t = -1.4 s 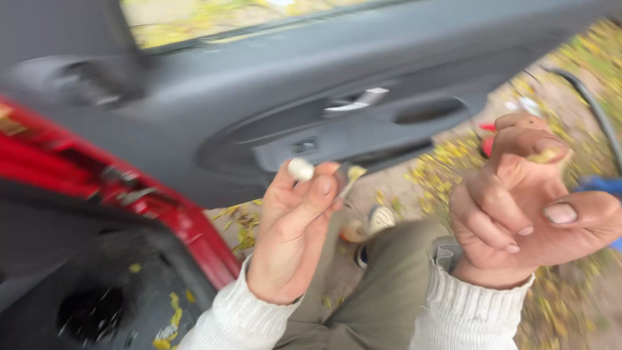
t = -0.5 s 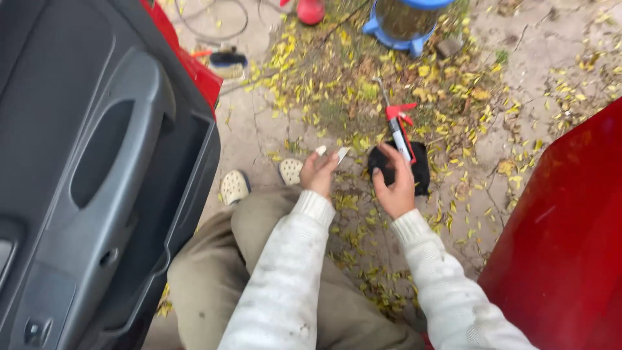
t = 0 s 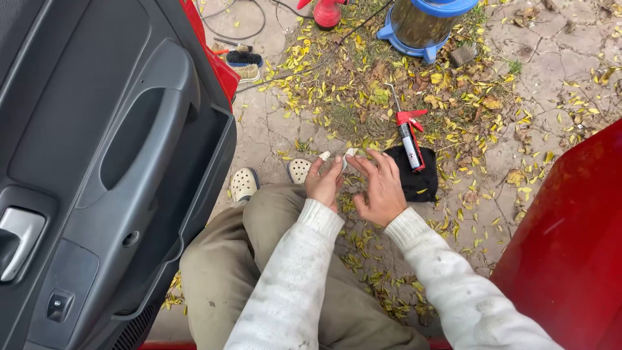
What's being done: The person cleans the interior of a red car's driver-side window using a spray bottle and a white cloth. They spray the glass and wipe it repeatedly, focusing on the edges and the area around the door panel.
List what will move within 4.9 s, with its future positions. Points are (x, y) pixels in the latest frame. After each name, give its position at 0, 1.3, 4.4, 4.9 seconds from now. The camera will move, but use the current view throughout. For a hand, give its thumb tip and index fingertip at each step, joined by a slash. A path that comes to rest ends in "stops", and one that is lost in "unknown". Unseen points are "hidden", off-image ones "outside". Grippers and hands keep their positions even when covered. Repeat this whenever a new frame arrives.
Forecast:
thin metal scraper blade: (346, 159) (238, 298) (147, 281) (148, 284)
left hand: (339, 158)/(327, 154) (247, 324)/(241, 304) unknown
right hand: (362, 192)/(360, 156) (400, 147)/(354, 142) (166, 259)/(142, 260) (165, 259)/(145, 260)

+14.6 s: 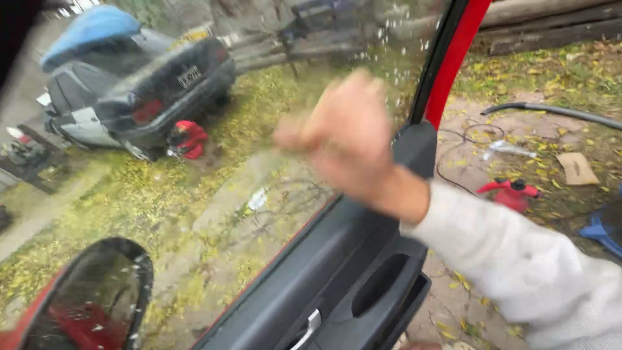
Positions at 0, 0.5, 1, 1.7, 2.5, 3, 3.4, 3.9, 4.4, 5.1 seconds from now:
thin metal scraper blade: hidden hidden hidden hidden (160, 300) (201, 209) hidden hidden hidden hidden
right hand: (287, 113)/(311, 125) (321, 58)/(338, 67) (320, 91)/(335, 104) (277, 143)/(284, 157) (177, 257)/(196, 265) (219, 196)/(232, 209) outside outside/(391, 0) (362, 28)/(373, 53) (337, 80)/(357, 87)

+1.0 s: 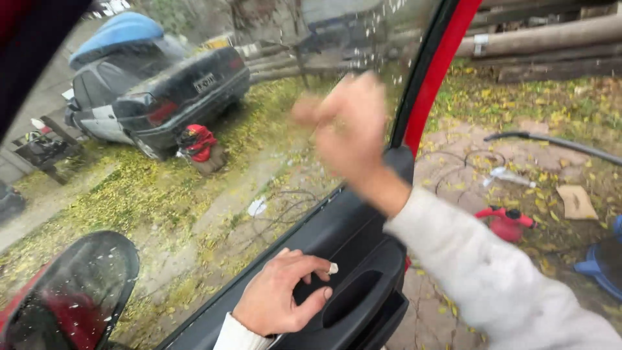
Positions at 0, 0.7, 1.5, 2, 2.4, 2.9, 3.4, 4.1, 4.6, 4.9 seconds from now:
thin metal scraper blade: hidden hidden (144, 267) (190, 192) hidden hidden hidden hidden hidden hidden
left hand: (324, 297)/(327, 274) (333, 300)/(333, 280) (329, 297)/(334, 268) (339, 296)/(333, 277) (328, 301)/(324, 286) (329, 306)/(326, 289) (327, 308)/(326, 288) (333, 308)/(331, 288) (338, 304)/(336, 281) (342, 302)/(341, 281)
right hand: (308, 101)/(320, 114) (265, 143)/(269, 155) (164, 231)/(178, 240) (208, 183)/(217, 194) outside/(455, 3) (372, 16)/(377, 30) (349, 51)/(358, 73) (326, 94)/(343, 102) (347, 105)/(358, 117) (344, 112)/(351, 121)

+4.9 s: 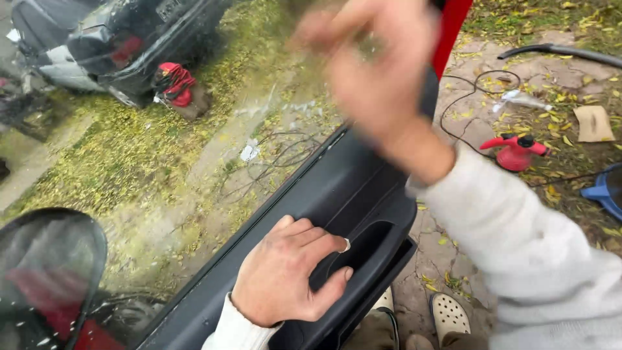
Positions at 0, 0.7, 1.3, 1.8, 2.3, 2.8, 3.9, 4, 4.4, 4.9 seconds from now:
thin metal scraper blade: hidden (210, 147) (229, 138) (242, 132) (237, 156) (233, 179) (192, 220) (206, 234) (347, 222) (394, 302)
left hand: (343, 278)/(340, 255) (344, 281)/(340, 258) (345, 285)/(339, 262) (349, 285)/(344, 260) (345, 289)/(342, 264) (353, 285)/(346, 261) (359, 297)/(344, 281) (358, 301)/(343, 283) (310, 295)/(325, 286) (384, 307)/(380, 257)
right hand: (321, 34)/(333, 47) (231, 109)/(262, 122) (290, 88)/(300, 96) (278, 99)/(303, 113) (308, 82)/(324, 87) (272, 131)/(292, 144) (233, 183)/(236, 177) (228, 225)/(233, 227) (363, 199)/(358, 192) (403, 314)/(406, 303)

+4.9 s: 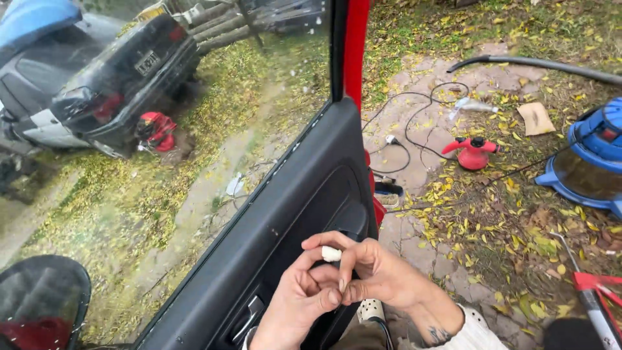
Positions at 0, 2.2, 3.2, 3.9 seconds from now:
left hand: (335, 293)/(338, 254) outside unknown
right hand: (345, 295)/(350, 288) (396, 222)/(390, 207) outside unknown

